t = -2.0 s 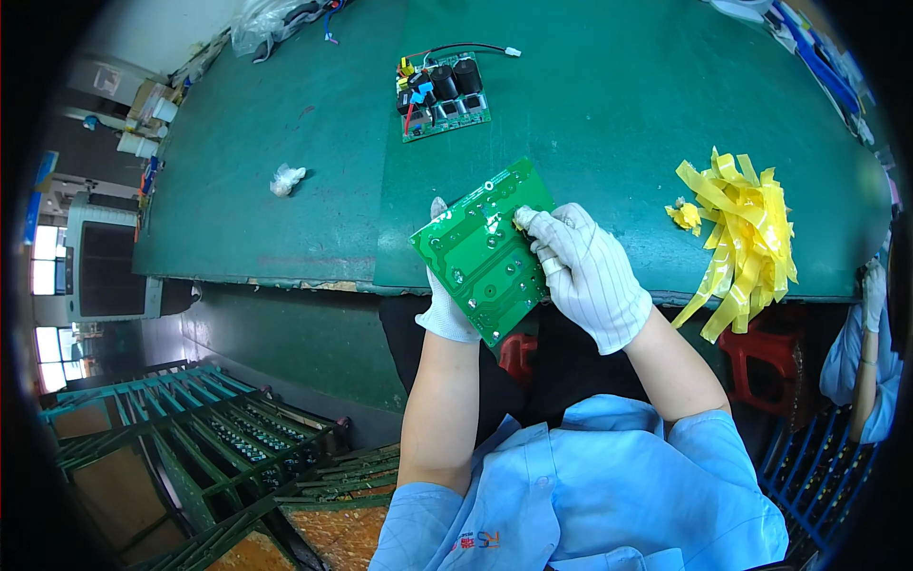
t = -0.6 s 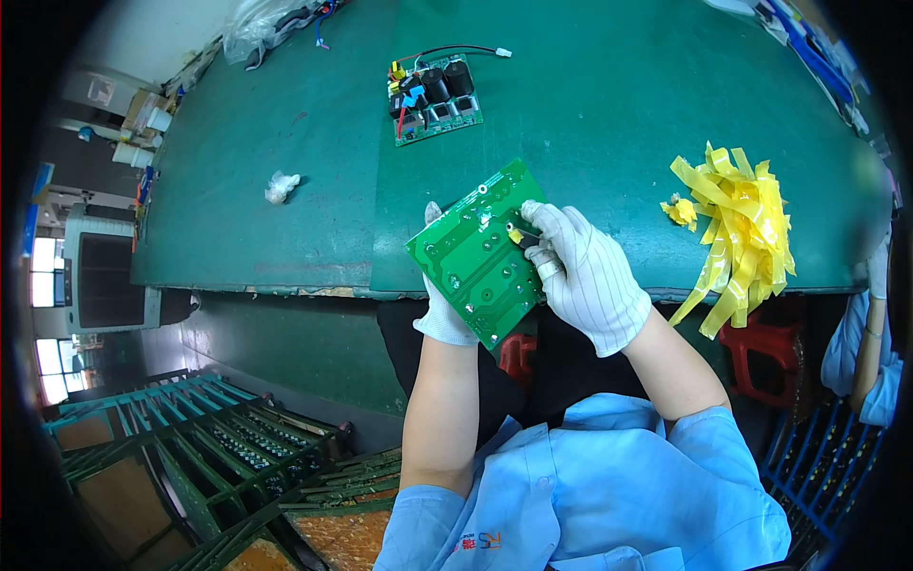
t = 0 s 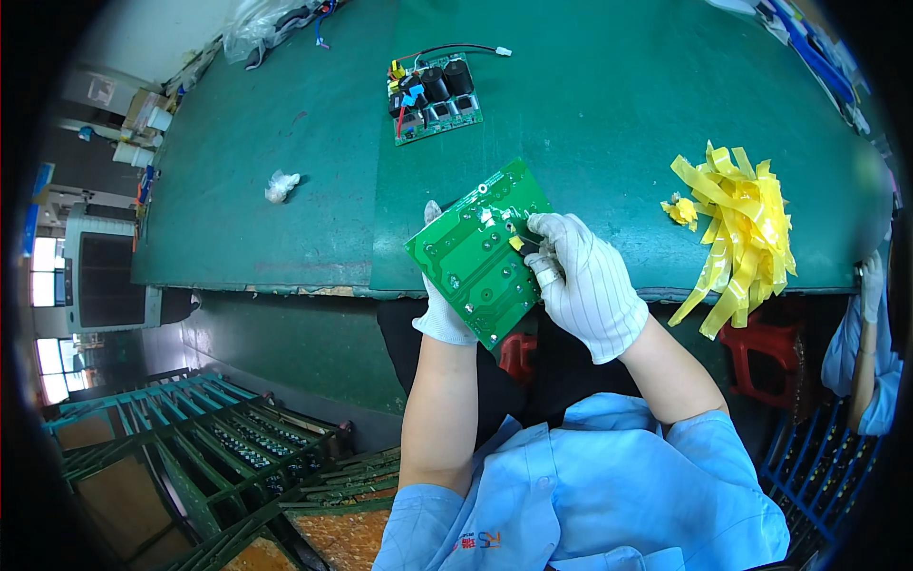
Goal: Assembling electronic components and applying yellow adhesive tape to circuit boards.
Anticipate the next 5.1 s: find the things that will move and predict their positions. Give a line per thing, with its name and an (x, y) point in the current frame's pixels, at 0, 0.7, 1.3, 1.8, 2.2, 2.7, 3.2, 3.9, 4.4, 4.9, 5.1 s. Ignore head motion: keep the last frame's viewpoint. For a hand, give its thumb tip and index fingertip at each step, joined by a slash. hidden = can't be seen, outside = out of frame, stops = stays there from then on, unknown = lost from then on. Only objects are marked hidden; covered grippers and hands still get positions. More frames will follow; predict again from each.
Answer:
green circuit board with capacitors: (482, 253) (486, 253) (486, 256) (485, 255) (485, 257) (483, 259) (501, 255) (476, 236) (510, 231) (566, 223) (573, 241)
small yellow tape piece: (516, 243) (516, 245) (515, 242) (515, 250) (516, 252) (513, 251) (576, 224) hidden hidden hidden hidden
left hand: (424, 214)/(495, 200) (421, 216)/(490, 198) (422, 217)/(494, 199) (424, 218)/(489, 202) (422, 221)/(485, 204) (420, 222)/(485, 206) (431, 214)/(490, 198) (404, 225)/(452, 190) (435, 218)/(458, 188) (581, 218)/(566, 187) (563, 154)/(535, 131)
right hand: (538, 260)/(534, 227) (538, 262)/(533, 230) (533, 261)/(529, 223) (536, 268)/(535, 234) (537, 270)/(535, 238) (531, 270)/(526, 238) (586, 246)/(578, 220) (770, 243)/(767, 221) (770, 248)/(765, 232) (774, 269)/(787, 215) (710, 289)/(727, 225)

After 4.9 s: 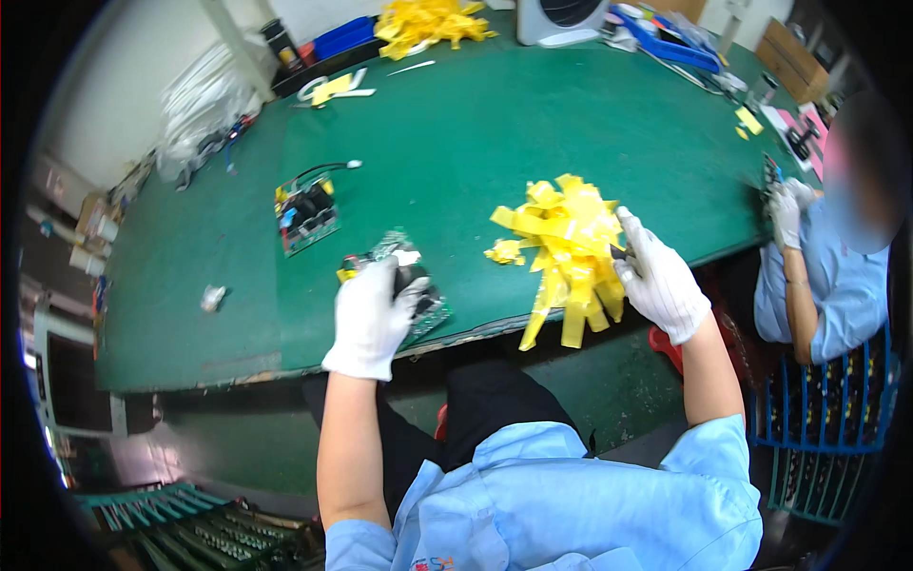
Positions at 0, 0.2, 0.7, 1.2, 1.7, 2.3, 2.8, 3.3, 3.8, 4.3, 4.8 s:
green circuit board with capacitors: (404, 290) (412, 302) (411, 299) (526, 90) (599, 132) stops
green circuit board with capacitors: (307, 214) (307, 214) (307, 214) (307, 214) (302, 206) (340, 307) (354, 346) (360, 338) stops
yellow tape strip: hidden hidden hidden hidden hidden (368, 292) (390, 326) (390, 321) (388, 322) (395, 314) (373, 312)
left hand: (420, 282)/(403, 262) (383, 240)/(372, 226) (300, 243)/(284, 237) (300, 264)/(283, 253) (309, 205)/(293, 190) (338, 321)/(353, 299) (384, 292)/(385, 280) (382, 284)/(383, 277) (377, 281)/(382, 272) (370, 276)/(379, 265) (339, 298)/(328, 274)
right hand: (623, 266)/(622, 213) (538, 306)/(536, 249) (443, 299)/(441, 281) (552, 100)/(561, 96) (644, 142)/(657, 120) (455, 336)/(437, 319) (428, 348)/(412, 331) (427, 350)/(414, 336) (425, 347)/(409, 327) (415, 335)/(398, 319) (409, 321)/(395, 309)

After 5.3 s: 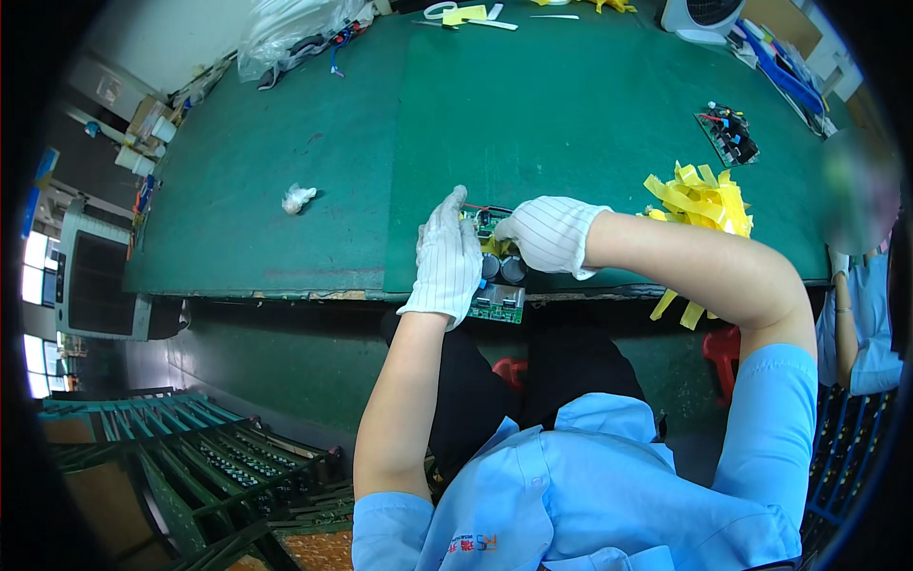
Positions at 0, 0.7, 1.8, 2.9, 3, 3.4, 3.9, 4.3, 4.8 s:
green circuit board with capacitors: (492, 266) (471, 274) (494, 259) (490, 261) stops
yellow tape strip: (496, 247) (476, 244) (664, 192) hidden hidden hidden hidden hidden hidden
left hand: (466, 223)/(458, 189) (410, 222)/(417, 202) (506, 280)/(467, 227) (428, 235)/(478, 221) (427, 234)/(478, 219) (432, 232)/(483, 217) stops
right hand: (524, 247)/(510, 244) (522, 257)/(497, 257) (707, 243)/(686, 211) (553, 267)/(549, 251) (534, 263)/(529, 249) (530, 262)/(523, 248) (529, 266)/(525, 251) (527, 264)/(525, 245) (535, 263)/(517, 235)

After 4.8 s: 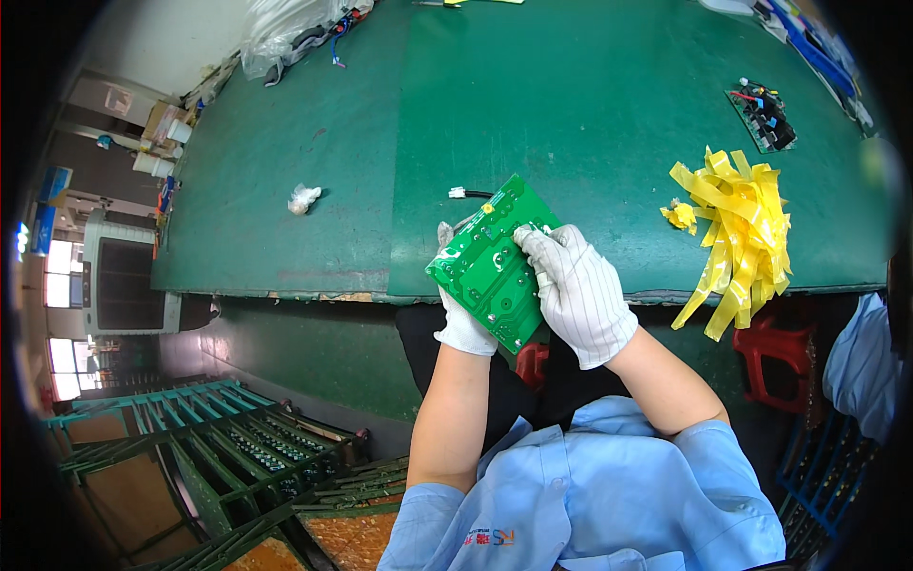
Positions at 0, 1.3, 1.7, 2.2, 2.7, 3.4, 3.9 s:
green circuit board with capacitors: (498, 264) (497, 269) (496, 272) (510, 265) (496, 257) (519, 250) (521, 239)
small yellow tape piece: (488, 208) (487, 210) (485, 212) (517, 176) hidden hidden hidden
left hand: (435, 233)/(494, 213) (438, 228)/(505, 205) (439, 228)/(502, 207) (449, 227)/(517, 206) (435, 230)/(485, 213) (471, 224)/(454, 199) (405, 427)/(409, 423)
right hand: (544, 265)/(523, 236) (520, 228)/(517, 206) (516, 229)/(504, 203) (546, 195)/(520, 169) (691, 230)/(681, 204) (610, 260)/(613, 207) (565, 226)/(558, 203)

